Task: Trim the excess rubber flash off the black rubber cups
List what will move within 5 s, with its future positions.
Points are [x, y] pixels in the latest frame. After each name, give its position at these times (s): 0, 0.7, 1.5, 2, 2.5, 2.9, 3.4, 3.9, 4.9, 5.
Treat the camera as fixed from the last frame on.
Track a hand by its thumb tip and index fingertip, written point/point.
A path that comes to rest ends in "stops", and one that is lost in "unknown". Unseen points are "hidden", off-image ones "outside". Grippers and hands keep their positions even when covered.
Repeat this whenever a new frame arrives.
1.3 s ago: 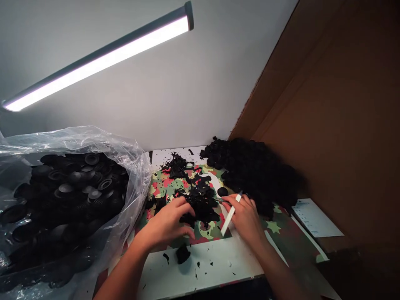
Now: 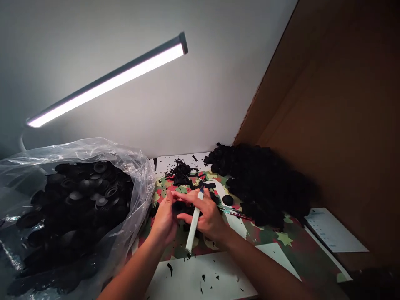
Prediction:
white-handled trimming knife: [195, 219] [198, 217] [199, 218] [196, 214] [196, 216] [209, 218] [196, 217] stops
black rubber cup: [178, 208] [183, 201] stops
left hand: [171, 190]/[181, 197] [181, 200]/[178, 192] [181, 200]/[179, 198] [180, 199]/[178, 198] [179, 198]/[177, 199] [177, 198]/[176, 199] [182, 201]/[178, 199] stops
right hand: [177, 212]/[175, 192] [188, 202]/[183, 202] [189, 200]/[187, 204] [186, 200]/[185, 205] [191, 199]/[188, 207] [198, 195]/[197, 205] [187, 202]/[186, 207] stops

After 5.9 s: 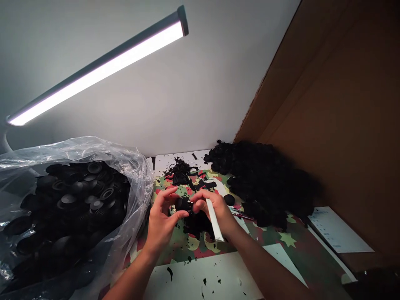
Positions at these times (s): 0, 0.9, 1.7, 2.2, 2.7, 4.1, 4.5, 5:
white-handled trimming knife: [214, 219] [209, 217] [196, 220] [196, 223] [213, 203] [211, 212] [206, 224] [215, 215]
left hand: [188, 211]/[176, 191] [177, 199]/[180, 191] [181, 200]/[180, 189] [183, 203]/[182, 194] [180, 201]/[182, 199] [183, 205]/[179, 186] [184, 206]/[172, 179] [182, 203]/[160, 176]
right hand: [192, 200]/[190, 204] [195, 195]/[199, 199] [191, 202]/[188, 212] [189, 207]/[191, 219] [206, 188]/[212, 194] [191, 203]/[191, 204] [188, 207]/[181, 205] [194, 199]/[189, 202]

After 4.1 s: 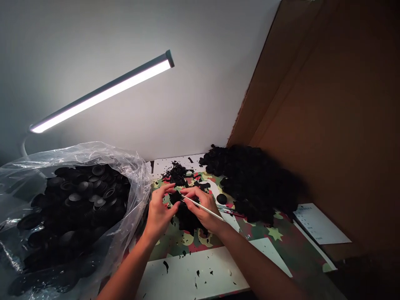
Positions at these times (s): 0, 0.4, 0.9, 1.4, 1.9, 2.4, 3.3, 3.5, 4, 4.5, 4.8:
white-handled trimming knife: [202, 208] [198, 218] [206, 210] [198, 220] [212, 201] [189, 206] [192, 199] [198, 190] [199, 185] [194, 195] [201, 191]
left hand: [178, 202]/[175, 186] [179, 204]/[169, 179] [177, 200]/[158, 176] [179, 202]/[161, 178] [175, 199]/[163, 179] [182, 203]/[177, 188] [186, 204]/[184, 198] [185, 202]/[184, 199] [183, 204]/[179, 195] [183, 204]/[178, 196] [178, 205]/[176, 197]
right hand: [185, 199]/[185, 201] [183, 204]/[176, 202] [188, 197]/[184, 199] [182, 202]/[175, 202] [197, 191]/[194, 193] [187, 199]/[184, 203] [189, 196]/[185, 202] [186, 193]/[186, 199] [189, 187]/[191, 193] [181, 194]/[185, 204] [183, 195]/[186, 205]

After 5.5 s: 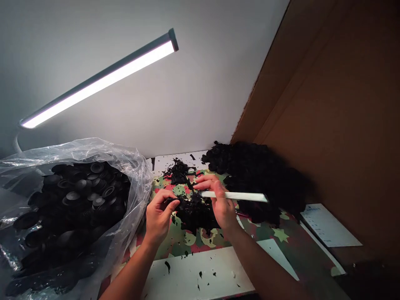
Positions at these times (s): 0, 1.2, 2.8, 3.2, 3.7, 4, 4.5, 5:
white-handled trimming knife: [233, 196] [212, 224] hidden hidden [187, 204] [199, 182] [207, 185] [206, 191]
black rubber cup: [169, 203] [177, 202] hidden [175, 201] [175, 207] [183, 205] [175, 206] [180, 203]
left hand: [179, 199]/[176, 202] [181, 201]/[179, 204] [204, 184]/[200, 176] [180, 207]/[178, 198] [185, 208]/[184, 206] [188, 209]/[188, 208] [183, 209]/[181, 202] [181, 206]/[180, 199]
right hand: [218, 181]/[195, 192] [188, 202]/[185, 208] [191, 185]/[188, 188] [186, 193]/[178, 194] [184, 201]/[182, 207] [194, 186]/[193, 192] [192, 186]/[193, 198] [185, 197]/[191, 209]

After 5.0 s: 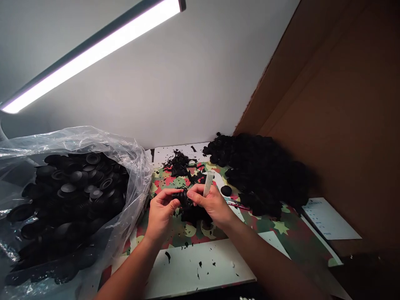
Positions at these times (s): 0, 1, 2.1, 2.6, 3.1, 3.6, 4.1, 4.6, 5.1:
white-handled trimming knife: [208, 185] [195, 200] [214, 204] [245, 199] [212, 220] [212, 218] [203, 236] [244, 211] [236, 196]
black rubber cup: [181, 197] [182, 197] [172, 195] [178, 197] [173, 197] [174, 196] [173, 196] [145, 201] hidden
left hand: [182, 200]/[180, 192] [183, 199]/[182, 193] [164, 190]/[172, 188] [173, 200]/[173, 189] [177, 204]/[167, 191] [178, 203]/[169, 192] [177, 201]/[169, 193] [148, 202]/[152, 198] [123, 173]/[122, 164]
right hand: [186, 191]/[191, 203] [188, 193]/[188, 198] [207, 199]/[207, 206] [231, 186]/[205, 194] [183, 206]/[185, 212] [184, 205]/[184, 211] [184, 205]/[179, 211] [218, 188]/[217, 191] [226, 188]/[224, 184]

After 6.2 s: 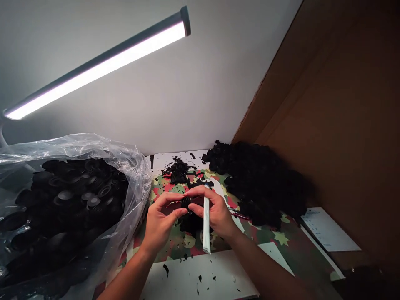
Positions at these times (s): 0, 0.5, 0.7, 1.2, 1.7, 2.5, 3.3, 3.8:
white-handled trimming knife: [206, 219] [210, 228] [204, 217] [211, 229] [223, 235] [216, 229] [205, 246] [218, 219]
black rubber cup: [186, 203] [186, 203] [185, 201] [184, 202] [185, 206] [180, 207] [172, 209] [176, 209]
left hand: [186, 208]/[182, 200] [181, 204]/[178, 208] [184, 205]/[181, 194] [188, 207]/[187, 193] [184, 209]/[180, 202] [184, 208]/[182, 205] [176, 212]/[181, 209] [186, 210]/[181, 206]
right hand: [188, 205]/[186, 196] [190, 205]/[188, 204] [189, 200]/[189, 202] [185, 202]/[189, 212] [190, 206]/[191, 217] [189, 213]/[190, 214] [183, 217]/[177, 224] [198, 197]/[195, 201]

